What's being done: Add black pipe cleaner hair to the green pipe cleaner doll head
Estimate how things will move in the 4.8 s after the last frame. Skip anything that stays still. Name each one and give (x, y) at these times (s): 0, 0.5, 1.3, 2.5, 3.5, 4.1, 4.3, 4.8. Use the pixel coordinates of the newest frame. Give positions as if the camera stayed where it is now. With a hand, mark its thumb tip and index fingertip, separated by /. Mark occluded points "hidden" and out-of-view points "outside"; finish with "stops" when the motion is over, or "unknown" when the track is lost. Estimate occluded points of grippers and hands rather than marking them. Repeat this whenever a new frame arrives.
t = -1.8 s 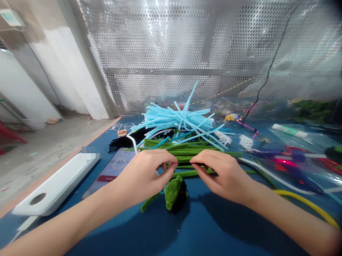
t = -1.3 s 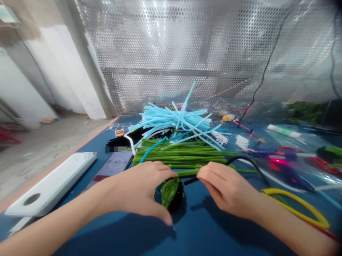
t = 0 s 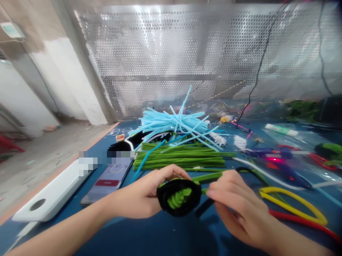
green pipe cleaner doll: (179, 197) (181, 193) (176, 207) (175, 197) (177, 196) (179, 193) (181, 197) (177, 196)
left hand: (175, 202)/(190, 182) (188, 228)/(192, 172) (176, 246)/(192, 204) (157, 205)/(178, 195) (166, 205)/(178, 185) (174, 205)/(179, 182) (175, 207)/(181, 185) (175, 206)/(184, 186)
right hand: (218, 197)/(207, 196) (213, 196)/(203, 192) (208, 189)/(201, 187) (196, 205)/(197, 213) (196, 210)/(197, 221) (205, 210)/(195, 207) (208, 208)/(194, 207) (202, 203)/(190, 205)

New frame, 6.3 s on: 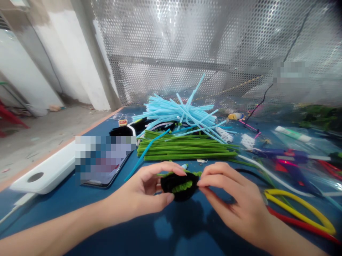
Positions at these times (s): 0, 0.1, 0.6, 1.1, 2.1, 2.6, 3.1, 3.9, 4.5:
green pipe cleaner doll: (180, 186) (179, 186) (180, 188) (179, 187) (182, 188) (192, 207) (192, 207) (192, 207) (196, 205)
short black pipe cleaner piece: hidden hidden hidden hidden hidden (193, 198) (187, 191) (181, 193) (207, 179)
left hand: (175, 196)/(184, 175) (174, 197)/(183, 175) (173, 197)/(184, 176) (173, 198)/(184, 176) (180, 198)/(185, 175) (177, 199)/(189, 188) (189, 201)/(182, 202) (180, 190)/(178, 185) (181, 229)/(205, 200)
right hand: (206, 185)/(200, 187) (205, 185)/(199, 187) (204, 187)/(200, 190) (203, 186)/(199, 189) (206, 185)/(203, 190) (209, 190)/(204, 191) (205, 198)/(194, 195) (193, 211)/(187, 198) (221, 179)/(214, 182)

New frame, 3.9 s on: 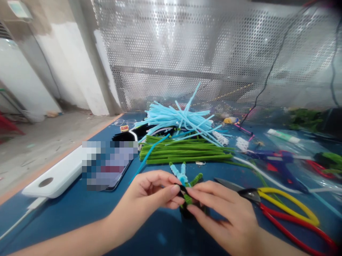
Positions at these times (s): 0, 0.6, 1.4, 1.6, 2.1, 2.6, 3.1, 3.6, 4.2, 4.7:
green pipe cleaner doll: (191, 203) (196, 202) (192, 194) (187, 195) (175, 185) (171, 193) (168, 189) (167, 195) stops
short black pipe cleaner piece: (183, 190) (205, 178) (199, 185) (196, 188) (181, 175) (176, 181) (174, 178) (171, 183) (176, 183) (178, 181)
left hand: (182, 187)/(180, 184) (183, 224)/(203, 197) (177, 203)/(198, 185) (178, 209)/(192, 184) (173, 190)/(184, 169) (172, 200)/(183, 177) (168, 202)/(180, 178) (170, 214)/(181, 184) (170, 215)/(181, 185) (170, 208)/(180, 178)
right hand: (193, 205)/(187, 194) (216, 178)/(211, 180) (216, 197)/(207, 199) (212, 197)/(202, 200) (196, 184)/(187, 183) (192, 195)/(185, 188) (193, 186)/(184, 187) (185, 187)/(180, 189) (191, 187)/(193, 187) (193, 193)/(185, 194)

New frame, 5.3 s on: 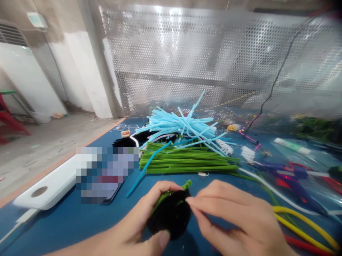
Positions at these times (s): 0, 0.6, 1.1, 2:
short black pipe cleaner piece: (182, 197) (183, 199) (190, 193) hidden
left hand: (170, 229)/(179, 190) (171, 234)/(181, 192) (177, 189)/(179, 175) (200, 173)/(197, 179)
right hand: (198, 209)/(187, 210) (194, 206)/(189, 213) (206, 186)/(203, 193) (324, 191)/outside

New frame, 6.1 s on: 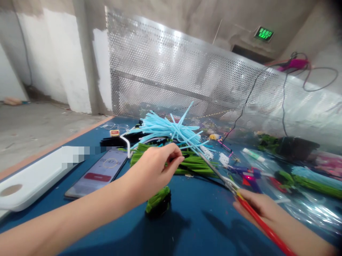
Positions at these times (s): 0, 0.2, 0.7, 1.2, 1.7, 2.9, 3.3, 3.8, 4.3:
green pipe cleaner doll: (159, 201) (159, 201) (159, 201) (159, 201) (159, 201) (159, 201) (159, 201) (160, 205) (166, 201)
long black pipe cleaner: (206, 178) (223, 183) stops
short black pipe cleaner piece: hidden (179, 162) (193, 173) (189, 181) (189, 180) (195, 176) (194, 177) (178, 195) (176, 189)
red and yellow scissors: (235, 191) (237, 213) (251, 213) stops
left hand: (181, 158)/(180, 165) (179, 156)/(180, 159) (188, 171)/(184, 174) (187, 176)/(187, 181) (183, 175)/(185, 182) (190, 176)/(194, 172) (187, 179)/(194, 175) (147, 228)/(173, 190) (149, 216)/(173, 183)
right hand: (237, 208)/(237, 210) (249, 220)/(238, 209) (197, 178)/(190, 165) (200, 180)/(191, 177) (197, 177)/(200, 195) (198, 180)/(197, 173) (196, 181)/(196, 177) (185, 197)/(178, 194) (194, 210)/(180, 204)

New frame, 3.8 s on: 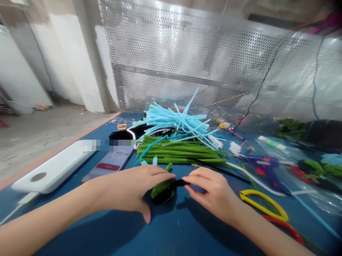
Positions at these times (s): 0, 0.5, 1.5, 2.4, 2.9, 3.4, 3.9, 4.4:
green pipe cleaner doll: (162, 192) (163, 187) (151, 175) (156, 185) (154, 184) (154, 185) (155, 184) (152, 172)
short black pipe cleaner piece: (181, 183) (175, 177) (162, 170) (163, 179) (162, 177) (164, 177) (164, 176) (160, 167)
left hand: (151, 213)/(176, 178) (151, 202)/(173, 171) (150, 182)/(166, 164) (152, 204)/(172, 176) (147, 199)/(171, 169) (146, 199)/(178, 165) (149, 197)/(178, 163) (150, 189)/(165, 159)
right hand: (188, 185)/(181, 182) (194, 198)/(178, 191) (175, 175)/(166, 179) (168, 178)/(170, 181) (166, 179)/(173, 181) (165, 179)/(173, 171) (166, 176)/(175, 163) (218, 144)/(221, 136)

